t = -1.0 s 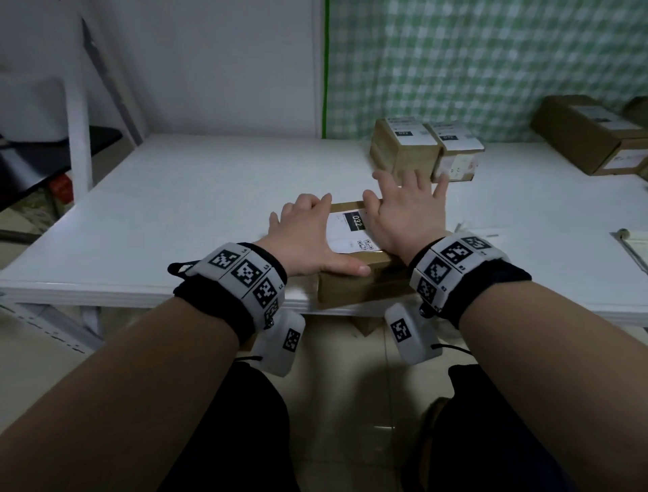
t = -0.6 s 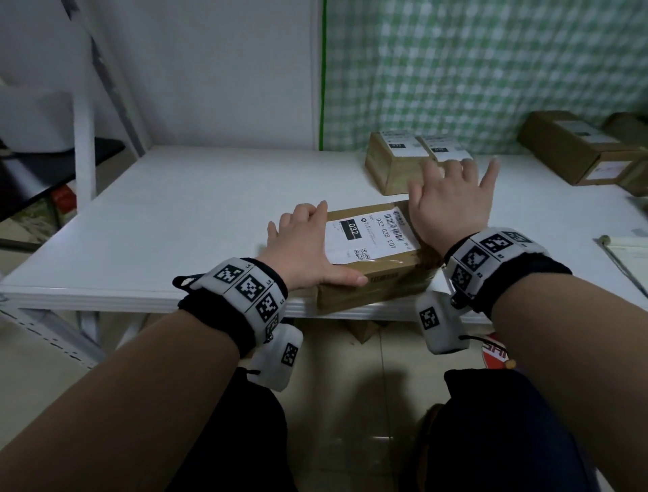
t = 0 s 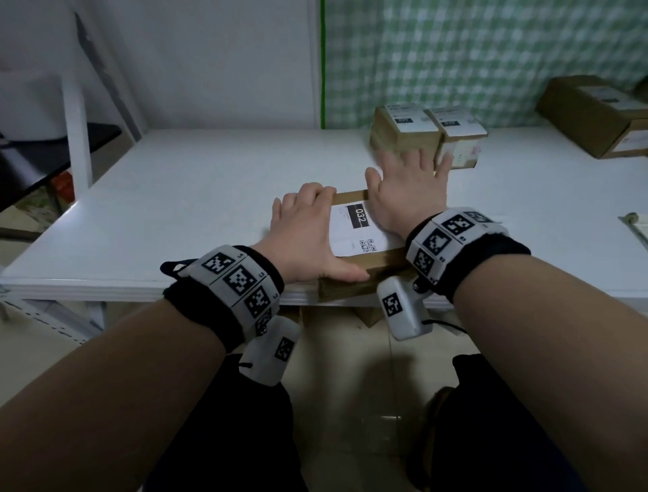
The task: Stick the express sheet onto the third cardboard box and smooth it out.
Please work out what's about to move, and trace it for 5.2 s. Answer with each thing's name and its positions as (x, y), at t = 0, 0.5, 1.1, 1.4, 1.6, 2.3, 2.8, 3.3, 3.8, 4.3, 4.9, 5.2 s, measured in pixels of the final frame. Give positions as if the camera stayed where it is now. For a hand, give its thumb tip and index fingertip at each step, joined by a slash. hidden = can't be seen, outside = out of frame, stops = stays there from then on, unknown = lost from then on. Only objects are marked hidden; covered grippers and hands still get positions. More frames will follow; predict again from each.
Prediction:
brown cardboard box with white express label: (367, 241) (380, 241) (383, 235) (382, 237) (384, 238) (389, 241) (385, 242) (383, 242) (376, 249) (376, 248) (382, 177) (405, 154)
left hand: (368, 275)/(333, 190) (369, 266)/(343, 186) (447, 196)/(434, 168) (437, 203)/(422, 168) (413, 198)/(394, 162) (476, 184)/(460, 151) (448, 195)/(442, 150) (364, 183)/(342, 146) (379, 214)/(368, 182) (371, 268)/(339, 188) (386, 206)/(334, 172) (365, 159)/(357, 171)
right hand: (375, 170)/(383, 154) (395, 194)/(394, 184) (410, 216)/(411, 201) (418, 210)/(419, 197) (425, 207)/(423, 191) (423, 229)/(437, 199) (432, 225)/(432, 209) (430, 220)/(432, 197) (400, 204)/(408, 205) (430, 207)/(429, 209) (398, 170)/(398, 190) (439, 149)/(410, 171)

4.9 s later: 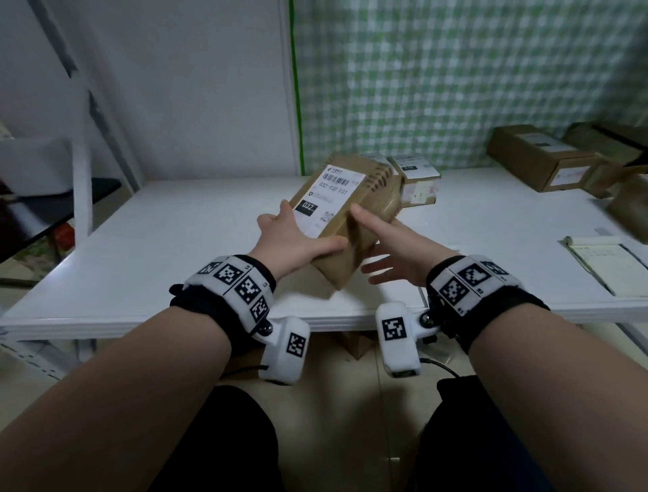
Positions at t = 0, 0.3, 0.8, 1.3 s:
brown cardboard box with white express label: (342, 215) (359, 196) (312, 175) (332, 172)
left hand: (345, 239)/(304, 212) (325, 202)/(322, 211) (302, 177)/(307, 188) (323, 169)/(321, 180)
right hand: (351, 209)/(358, 226) (385, 192)/(365, 210) (392, 189)/(390, 206) (417, 170)/(428, 165)

